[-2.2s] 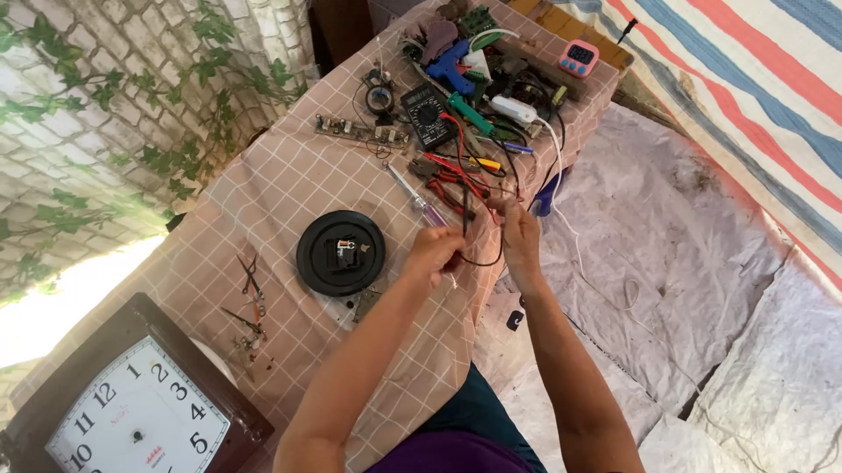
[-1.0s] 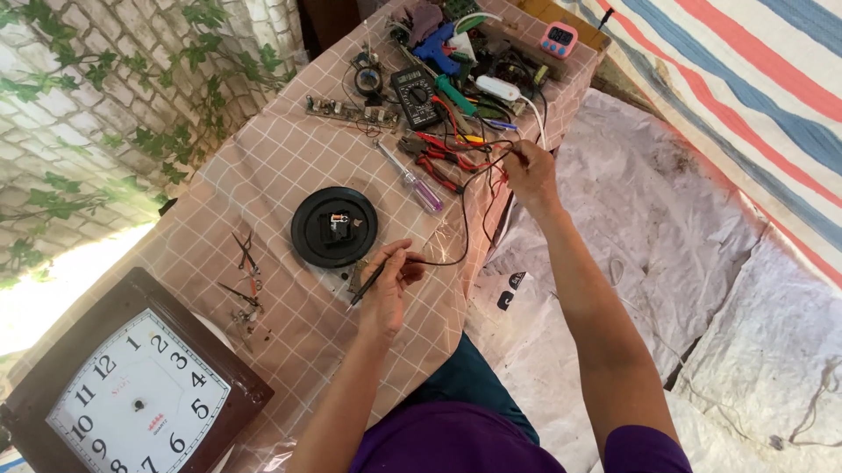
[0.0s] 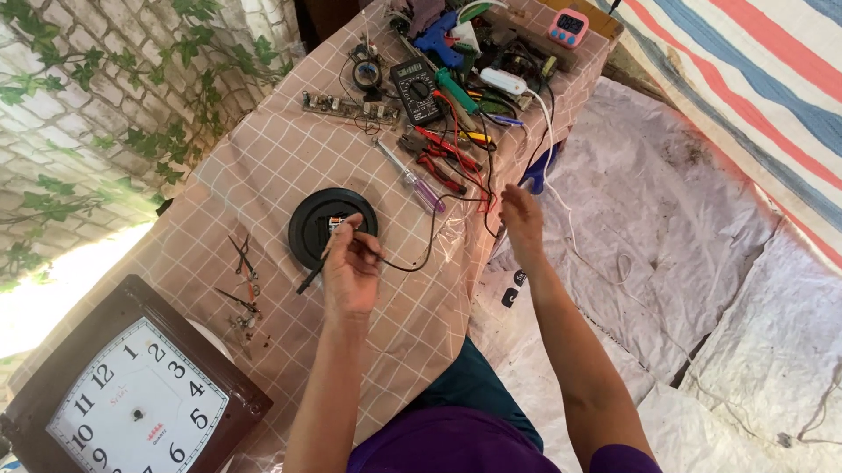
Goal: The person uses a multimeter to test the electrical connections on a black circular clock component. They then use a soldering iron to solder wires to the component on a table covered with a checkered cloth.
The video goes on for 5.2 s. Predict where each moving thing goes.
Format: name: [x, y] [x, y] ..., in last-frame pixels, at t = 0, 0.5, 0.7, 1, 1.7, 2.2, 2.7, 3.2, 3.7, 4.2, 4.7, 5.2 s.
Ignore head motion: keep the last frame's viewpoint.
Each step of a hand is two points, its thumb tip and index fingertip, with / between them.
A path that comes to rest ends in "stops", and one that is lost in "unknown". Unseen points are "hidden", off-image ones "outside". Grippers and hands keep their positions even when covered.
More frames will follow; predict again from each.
black multimeter probe: [313, 273] [283, 281] [268, 278] [376, 240] [430, 182] [429, 195] [410, 195] [397, 190] [393, 186] [387, 186] [379, 190] [377, 208]
red multimeter probe: hidden hidden hidden hidden hidden hidden [546, 161] [507, 166] [525, 156] [508, 192] [520, 217] [516, 218]
left hand: [348, 226]/[357, 216] [305, 228]/[320, 217] [294, 222]/[308, 211] [413, 214]/[421, 202] [474, 188]/[473, 192] [474, 202]/[473, 201] [455, 195]/[455, 195] [445, 180]/[446, 181] [442, 176]/[443, 175] [437, 175]/[438, 174] [428, 176]/[429, 177] [421, 197]/[419, 199]
right hand: [502, 202]/[507, 183] [510, 185]/[506, 185] [525, 178]/[527, 174] [521, 165]/[527, 163] [513, 168]/[518, 170] [498, 178]/[493, 172] [556, 152]/[549, 160] [530, 215]/[536, 210] [510, 220]/[516, 214] [486, 223]/[484, 227] [508, 224]/[520, 212] [529, 238]/[528, 209]

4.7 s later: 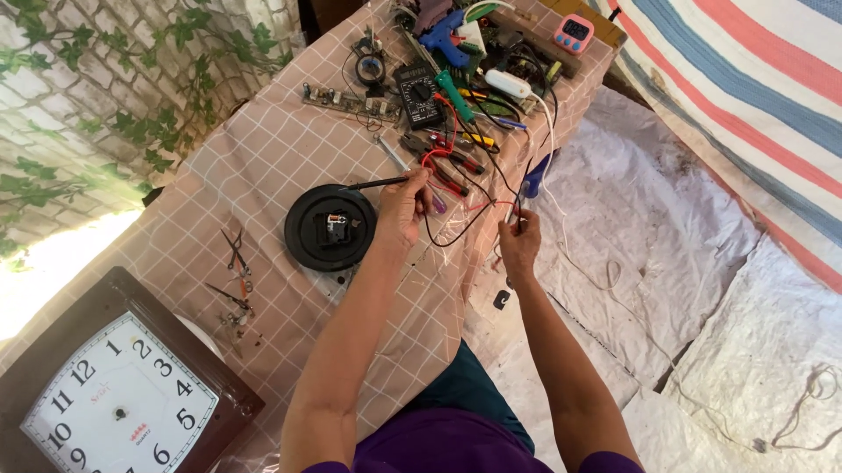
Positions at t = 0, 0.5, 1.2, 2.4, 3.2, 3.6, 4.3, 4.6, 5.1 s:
black multimeter probe: [378, 183] [374, 202] [348, 255] [344, 262] [336, 268] [330, 247] [313, 232] stops
red multimeter probe: [516, 217] [512, 217] [443, 273] [388, 280] [380, 206] [350, 222] [342, 228] stops
left hand: [428, 171]/[428, 172] [420, 192]/[417, 194] [383, 267]/[396, 241] [382, 256]/[391, 260] [341, 251]/[361, 250] [333, 245]/[336, 243] [315, 240]/[307, 231] [314, 241]/[309, 232] [323, 238]/[309, 227]
right hand: [504, 223]/[516, 211] [524, 237]/[524, 209] [474, 199]/[471, 183] [389, 243]/[388, 247] [402, 218]/[399, 215] [369, 240]/[366, 234] [358, 237]/[356, 230] stops

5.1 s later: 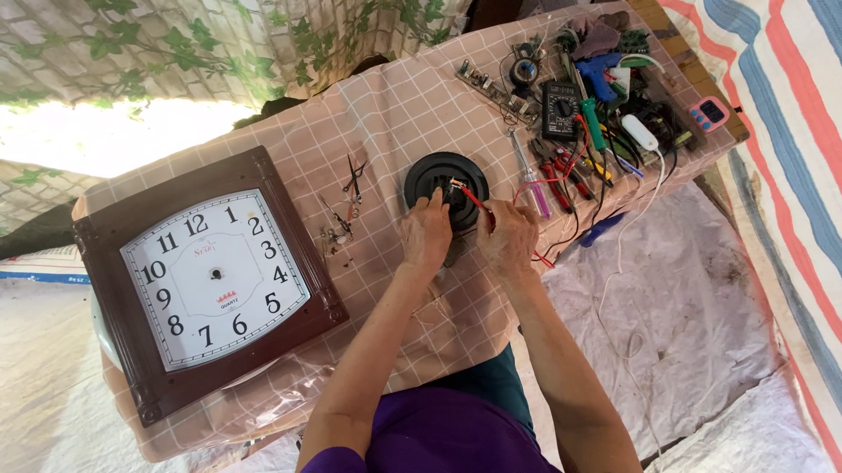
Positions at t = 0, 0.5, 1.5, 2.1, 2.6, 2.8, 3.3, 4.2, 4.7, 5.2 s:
black multimeter probe: [438, 192] [440, 192] [442, 208] [466, 210] [494, 210] [493, 217] [490, 224] [447, 209] [431, 187] [431, 195]
red multimeter probe: [474, 198] [472, 200] [482, 199] [484, 213] [506, 214] [506, 222] [501, 226] [470, 199] stops
left hand: [446, 203]/[435, 188] [443, 204]/[434, 185] [446, 212]/[445, 206] [472, 207]/[467, 203] [451, 207]/[441, 160] [451, 209]/[449, 166] [442, 204]/[444, 167] [459, 209]/[454, 202] [439, 203]/[444, 202] [426, 203]/[425, 193]
right hand: [482, 212]/[483, 205] [480, 216]/[482, 210] [494, 220]/[494, 211] [488, 227]/[487, 221] [502, 228]/[511, 223] [501, 236]/[510, 231] [497, 239]/[506, 233] [470, 217]/[477, 209] [471, 215]/[476, 206] [471, 217]/[471, 204]

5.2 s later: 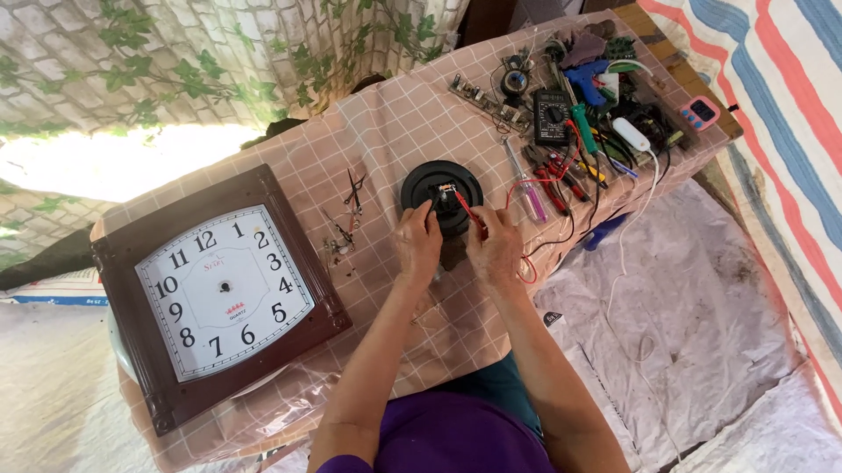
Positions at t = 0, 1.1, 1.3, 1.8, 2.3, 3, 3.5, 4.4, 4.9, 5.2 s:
left hand: [429, 211]/[428, 202] [429, 211]/[430, 203] [430, 210]/[431, 202] [432, 211]/[433, 204] [433, 210]/[433, 204] [435, 207]/[432, 205] [435, 209]/[432, 204] [432, 204]/[428, 201] [432, 192]/[428, 203] [432, 194]/[428, 200]

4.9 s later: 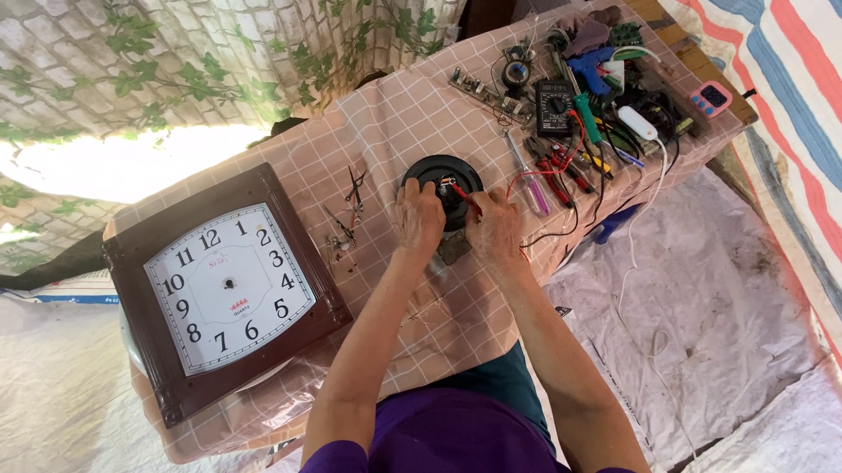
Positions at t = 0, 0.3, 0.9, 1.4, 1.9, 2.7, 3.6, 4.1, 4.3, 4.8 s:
black multimeter probe: [435, 191] [436, 190] [435, 192] [434, 196] [428, 209] [424, 206] [431, 203] stops
red multimeter probe: [462, 193] [462, 193] [464, 192] [461, 192] [470, 202] [465, 214] [460, 199] stops
left hand: [434, 189]/[431, 200] [434, 191]/[431, 197] [434, 192]/[428, 207] [427, 200]/[426, 197] [427, 213]/[425, 203] [419, 218]/[419, 201] [425, 214]/[428, 201] stops
right hand: [473, 209]/[469, 199] [471, 208]/[469, 199] [471, 206]/[468, 195] [468, 206]/[467, 195] [478, 223]/[475, 213] [474, 230]/[470, 223] [474, 213]/[469, 205] stops

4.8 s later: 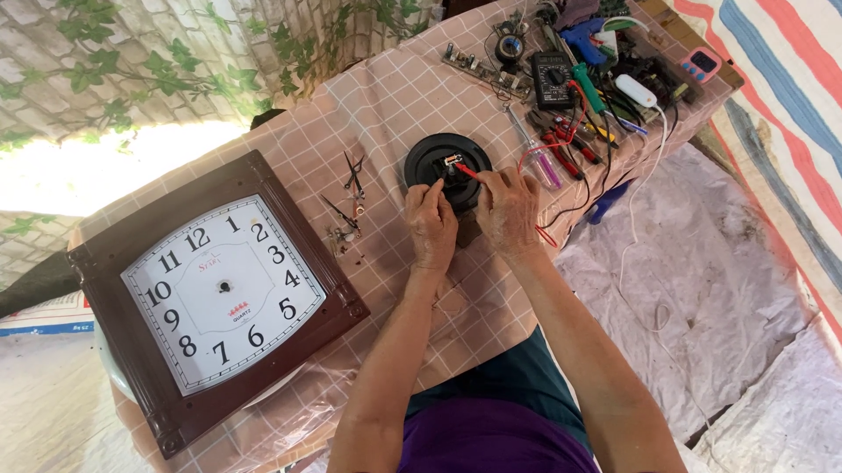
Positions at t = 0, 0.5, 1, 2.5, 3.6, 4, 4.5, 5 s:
left hand: [437, 191]/[441, 179] [436, 190]/[440, 178] [436, 188]/[440, 176] [441, 190]/[442, 174] [431, 177]/[431, 169] stops

